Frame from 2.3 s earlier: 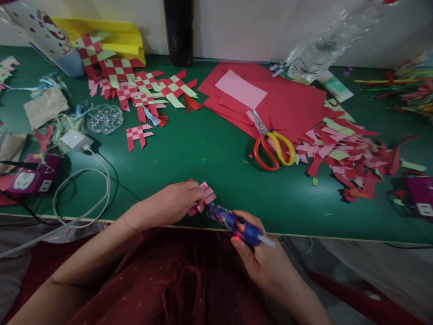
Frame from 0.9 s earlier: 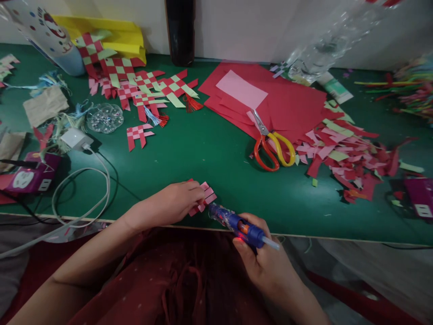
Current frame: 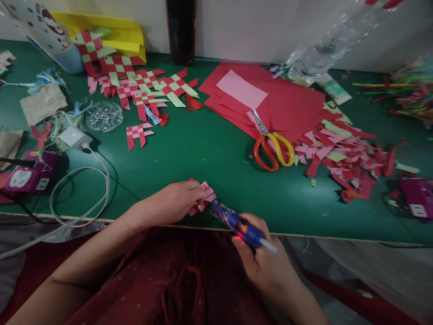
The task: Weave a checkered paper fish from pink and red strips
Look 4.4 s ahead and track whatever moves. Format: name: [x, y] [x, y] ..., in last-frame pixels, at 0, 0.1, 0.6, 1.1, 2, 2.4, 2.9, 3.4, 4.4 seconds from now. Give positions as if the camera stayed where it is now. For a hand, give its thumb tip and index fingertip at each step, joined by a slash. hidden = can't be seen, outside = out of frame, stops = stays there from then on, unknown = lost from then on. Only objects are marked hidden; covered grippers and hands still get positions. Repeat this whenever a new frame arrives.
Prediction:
blue hot glue gun: [239, 227] [249, 229] [241, 227] [238, 227] [271, 227] [277, 233] [278, 236] [275, 240] [244, 227]
left hand: [202, 199]/[203, 210] [202, 199]/[203, 210] [203, 200]/[202, 210] [202, 200]/[202, 210] [198, 201]/[200, 212] [195, 201]/[200, 210] [193, 201]/[199, 210] [192, 200]/[199, 211] [200, 200]/[200, 210]
right hand: [241, 234]/[240, 216] [242, 234]/[241, 216] [240, 233]/[237, 216] [238, 234]/[237, 214] [361, 253]/[252, 207] [360, 262]/[265, 208] [375, 275]/[269, 214] [375, 283]/[263, 219] [242, 236]/[244, 208]

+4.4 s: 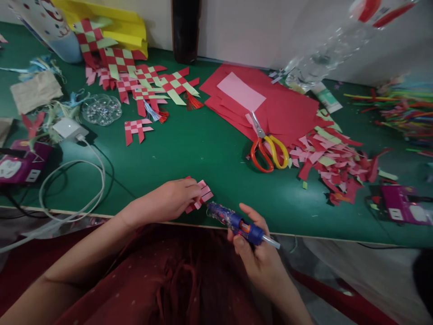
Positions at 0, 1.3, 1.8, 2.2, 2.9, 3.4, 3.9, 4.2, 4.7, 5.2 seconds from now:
blue hot glue gun: [238, 225] [232, 224] [232, 224] [232, 224] [235, 226] [294, 205] [280, 202] stops
left hand: [196, 198]/[197, 208] [195, 198]/[197, 208] [195, 198]/[198, 209] [195, 198]/[199, 207] [195, 198]/[198, 208] [194, 200]/[197, 200] [200, 201]/[199, 203] [199, 200]/[203, 196] [197, 202]/[199, 203] [192, 207]/[207, 199]
right hand: [236, 234]/[238, 207] [229, 233]/[233, 206] [231, 233]/[233, 208] [231, 230]/[233, 212] [234, 233]/[234, 217] [278, 211]/[304, 190] [218, 211]/[225, 199] [209, 198]/[208, 200] [210, 194]/[210, 195] [214, 192]/[212, 185]

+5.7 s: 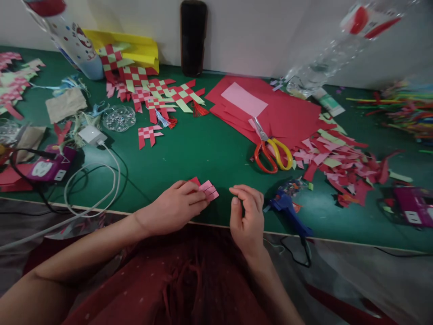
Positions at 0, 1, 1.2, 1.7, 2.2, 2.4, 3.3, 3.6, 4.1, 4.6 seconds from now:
left hand: [199, 210]/[215, 198] [195, 224]/[203, 207] [196, 228]/[203, 209] [195, 222]/[200, 202] [201, 208]/[201, 202] [202, 204]/[206, 198] [202, 203]/[206, 195] [202, 203]/[208, 194] [203, 193]/[208, 195] [204, 193]/[210, 196]
right hand: [237, 200]/[229, 190] [220, 203]/[215, 193] [219, 205]/[215, 195] [218, 213]/[213, 204] [217, 207]/[215, 198] [217, 206]/[217, 198] [219, 204]/[217, 197] [223, 202]/[216, 197] [221, 201]/[217, 200] [220, 199]/[215, 199]

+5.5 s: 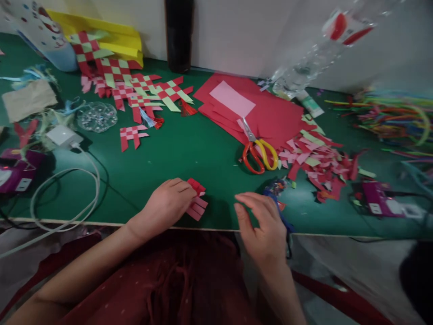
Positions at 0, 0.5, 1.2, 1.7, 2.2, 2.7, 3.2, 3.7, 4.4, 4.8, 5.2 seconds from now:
blue hot glue gun: [275, 197] [275, 202] [239, 227] [223, 219] [224, 219] [227, 221] [228, 224] [212, 224] [269, 192] stops
left hand: [195, 198]/[197, 200] [197, 199]/[196, 200] [195, 196]/[196, 202] [194, 195]/[193, 202] [195, 195]/[193, 202] [196, 196]/[193, 202] [194, 196]/[195, 201] [194, 197]/[195, 201] [191, 205]/[196, 205] [190, 210]/[198, 204] [190, 214]/[197, 206]
right hand: [241, 205]/[238, 197] [274, 212]/[281, 194] [238, 234]/[237, 214] [222, 223]/[220, 208] [221, 225]/[223, 204] [224, 227]/[224, 207] [226, 231]/[227, 210] [222, 228]/[212, 215] [264, 197]/[280, 177] [216, 214]/[210, 203] [203, 208]/[203, 197]

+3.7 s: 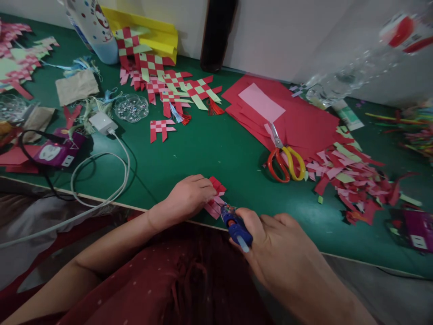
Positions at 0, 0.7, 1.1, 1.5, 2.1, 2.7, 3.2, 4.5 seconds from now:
blue hot glue gun: [235, 226] [293, 203] [296, 206] [296, 206] [296, 206] [296, 206] [296, 206] hidden
left hand: [217, 195]/[215, 200] [212, 203]/[216, 204] [210, 208]/[218, 203] [209, 212]/[217, 205] [209, 215]/[219, 201] [209, 215]/[216, 201] [207, 219]/[215, 201] [206, 212]/[209, 202]
right hand: [245, 231]/[235, 217] [287, 207]/[307, 189] [236, 216]/[231, 204] [223, 208]/[223, 198] [225, 211]/[219, 200] [228, 217]/[224, 204] [230, 218]/[225, 206] [214, 231]/[212, 219]

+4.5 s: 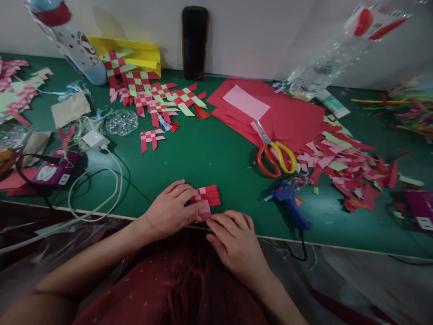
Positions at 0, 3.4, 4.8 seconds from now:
blue hot glue gun: hidden [288, 204] [241, 206]
left hand: [199, 215]/[202, 205] [202, 207]/[202, 204] [201, 204]/[200, 205]
right hand: [208, 232]/[206, 221] [265, 214]/[261, 211] [233, 209]/[240, 211]

